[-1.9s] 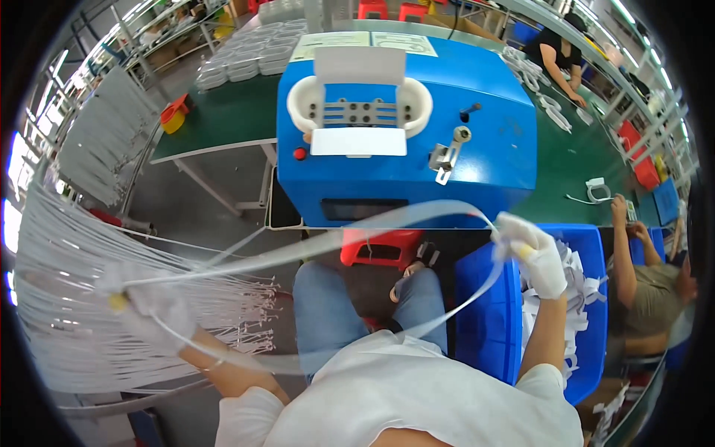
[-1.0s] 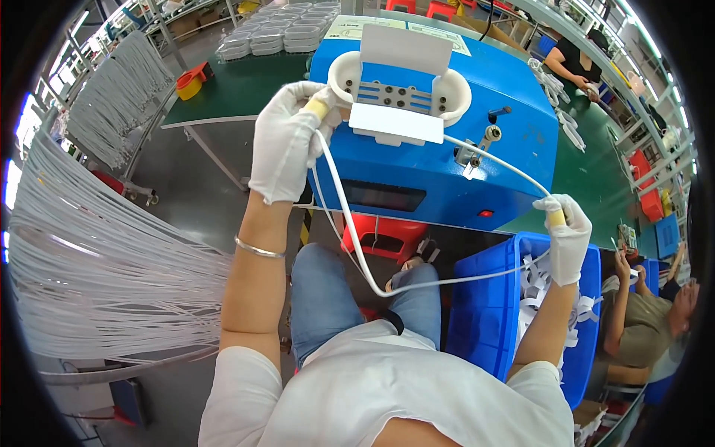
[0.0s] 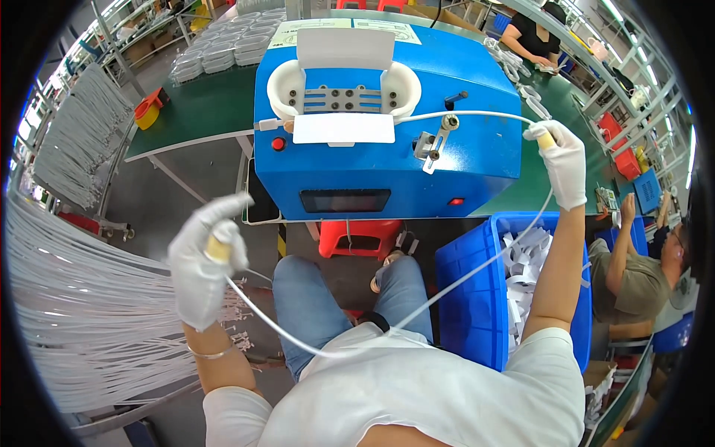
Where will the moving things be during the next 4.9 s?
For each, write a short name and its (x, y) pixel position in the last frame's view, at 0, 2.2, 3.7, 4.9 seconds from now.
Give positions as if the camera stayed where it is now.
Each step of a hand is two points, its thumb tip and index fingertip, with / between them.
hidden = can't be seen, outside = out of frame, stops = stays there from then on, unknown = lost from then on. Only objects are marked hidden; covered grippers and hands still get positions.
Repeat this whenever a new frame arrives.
white cable: (480, 268) (408, 88) (399, 102) (277, 85)
left hand: (238, 221)/(242, 200) (359, 20)/(384, 27) (316, 69)/(325, 36) (271, 116)/(262, 90)
right hand: (537, 129)/(531, 133) (386, 15)/(381, 10) (361, 56)/(351, 48) (367, 73)/(357, 46)

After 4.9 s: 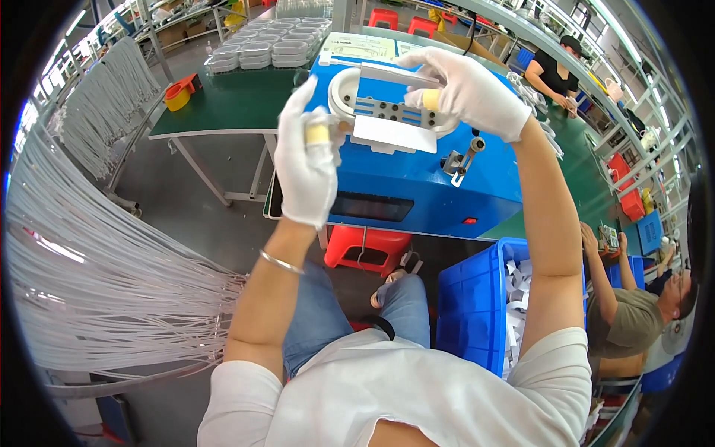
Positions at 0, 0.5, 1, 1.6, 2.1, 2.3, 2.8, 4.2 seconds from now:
white cable: (344, 89) (528, 180) (570, 218) (570, 218) (570, 218) (570, 218) hidden hidden
white paper cable holder: (395, 112) (483, 112) (568, 207) (568, 207) (568, 207) (568, 207) hidden hidden
white paper cable holder: hidden hidden hidden hidden hidden hidden (563, 191) (399, 113)
left hand: (324, 117)/(318, 92) (471, 286)/(423, 120) (348, 274)/(343, 243) (418, 279)/(430, 255) (432, 296)/(445, 278) (414, 306)/(421, 292) (495, 258)/(505, 220) (370, 145)/(378, 153)
right hand: (412, 94)/(404, 69) (511, 106)/(507, 93) (549, 259)/(550, 253) (536, 298)/(541, 293) (537, 299)/(540, 291) (519, 327)/(524, 323) (554, 234)/(543, 234) (433, 73)/(428, 67)

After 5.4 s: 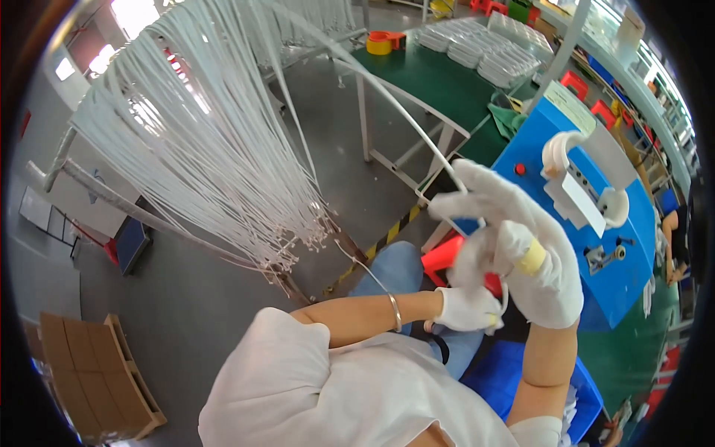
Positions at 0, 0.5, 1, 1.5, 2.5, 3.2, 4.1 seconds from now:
white cable: (447, 168) (511, 293) (580, 298) (543, 348) (559, 353) (575, 371) (619, 291)
left hand: (499, 321)/(494, 325) (462, 345)/(452, 321) (333, 147)/(349, 177) (535, 168)/(526, 174) (539, 156)/(535, 139) (477, 270)/(486, 267) (436, 318)/(441, 316)
right hand: (514, 226)/(467, 181) (532, 307)/(513, 315) (573, 377)/(571, 366) (584, 323)/(569, 330) (653, 283)/(649, 285) (644, 316)/(636, 322) (622, 301)/(613, 310)

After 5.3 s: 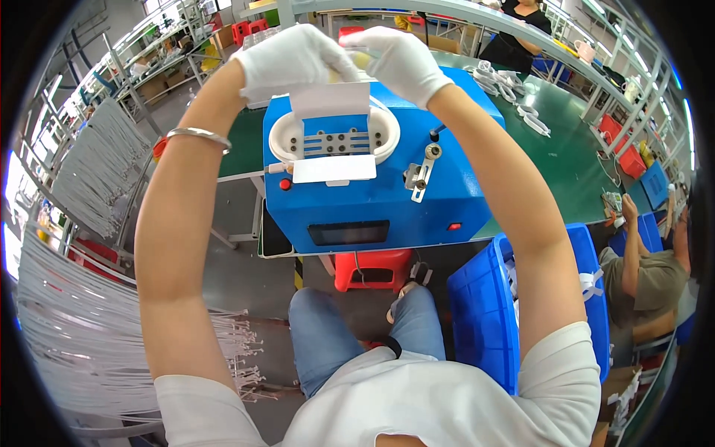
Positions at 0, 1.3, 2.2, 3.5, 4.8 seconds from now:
white paper cable holder: (333, 140) (349, 140) (349, 138) (530, 166) (530, 166)
white cable: (387, 132) (406, 133) (402, 127) (531, 178) (531, 178)
left hand: (335, 82)/(349, 81) (312, 116)/(314, 95) (275, 154)/(283, 130) (316, 277)/(307, 243) (268, 120)/(268, 100)
right hand: (356, 59)/(352, 46) (346, 100)/(333, 93) (361, 91)/(344, 96) (539, 257)/(538, 252) (401, 122)/(398, 106)

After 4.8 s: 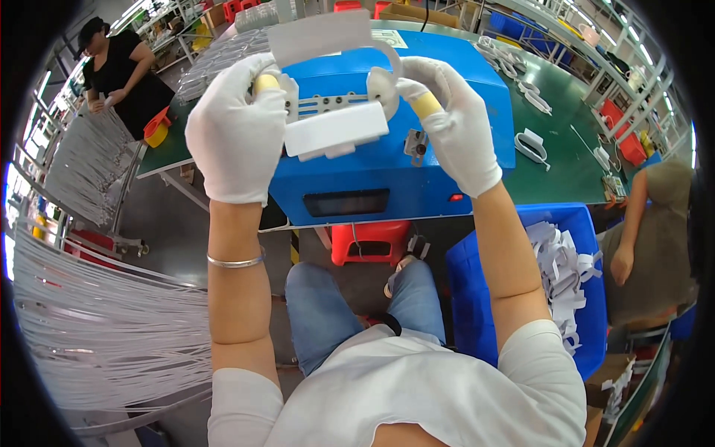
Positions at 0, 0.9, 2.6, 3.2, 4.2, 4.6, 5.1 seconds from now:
white cable: hidden hidden (241, 287) (404, 224) (426, 223) (483, 265) (485, 220)
left hand: (263, 82)/(262, 62) (315, 146)/(326, 160) (379, 292)/(374, 282) (144, 267)/(168, 274) (282, 119)/(279, 121) (281, 128)/(266, 120) (275, 215)/(274, 200)
right hand: (406, 83)/(401, 68) (383, 60)/(382, 46) (337, 299)/(319, 291) (535, 209)/(522, 198) (492, 154)/(488, 166) (518, 97)/(513, 104) (534, 124)/(531, 136)

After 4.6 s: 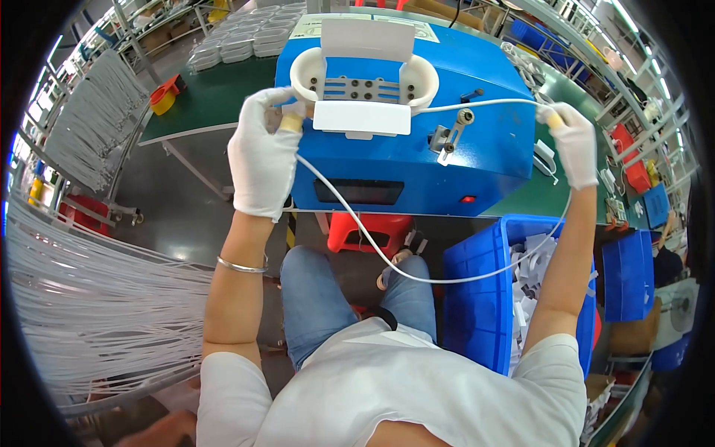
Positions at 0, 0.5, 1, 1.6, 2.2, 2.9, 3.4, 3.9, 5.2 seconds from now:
white cable: (492, 274) (500, 229) (531, 230) (501, 134) (422, 109) (425, 90) (420, 101) (421, 100) (417, 103)
left hand: (303, 107)/(288, 96) (285, 198)/(285, 182) (388, 300)/(395, 292) (366, 303)/(371, 298) (392, 255)/(406, 231) (312, 41)/(327, 33) (337, 56)/(347, 42) (340, 58)/(348, 31) (305, 132)/(321, 131)
right hand: (544, 112)/(538, 117) (556, 141)/(551, 152) (553, 167)/(551, 180) (521, 154)/(519, 171) (503, 122)/(502, 125) (411, 19)/(398, 6) (390, 60)/(387, 48) (376, 51)/(369, 43) (390, 74)/(375, 55)

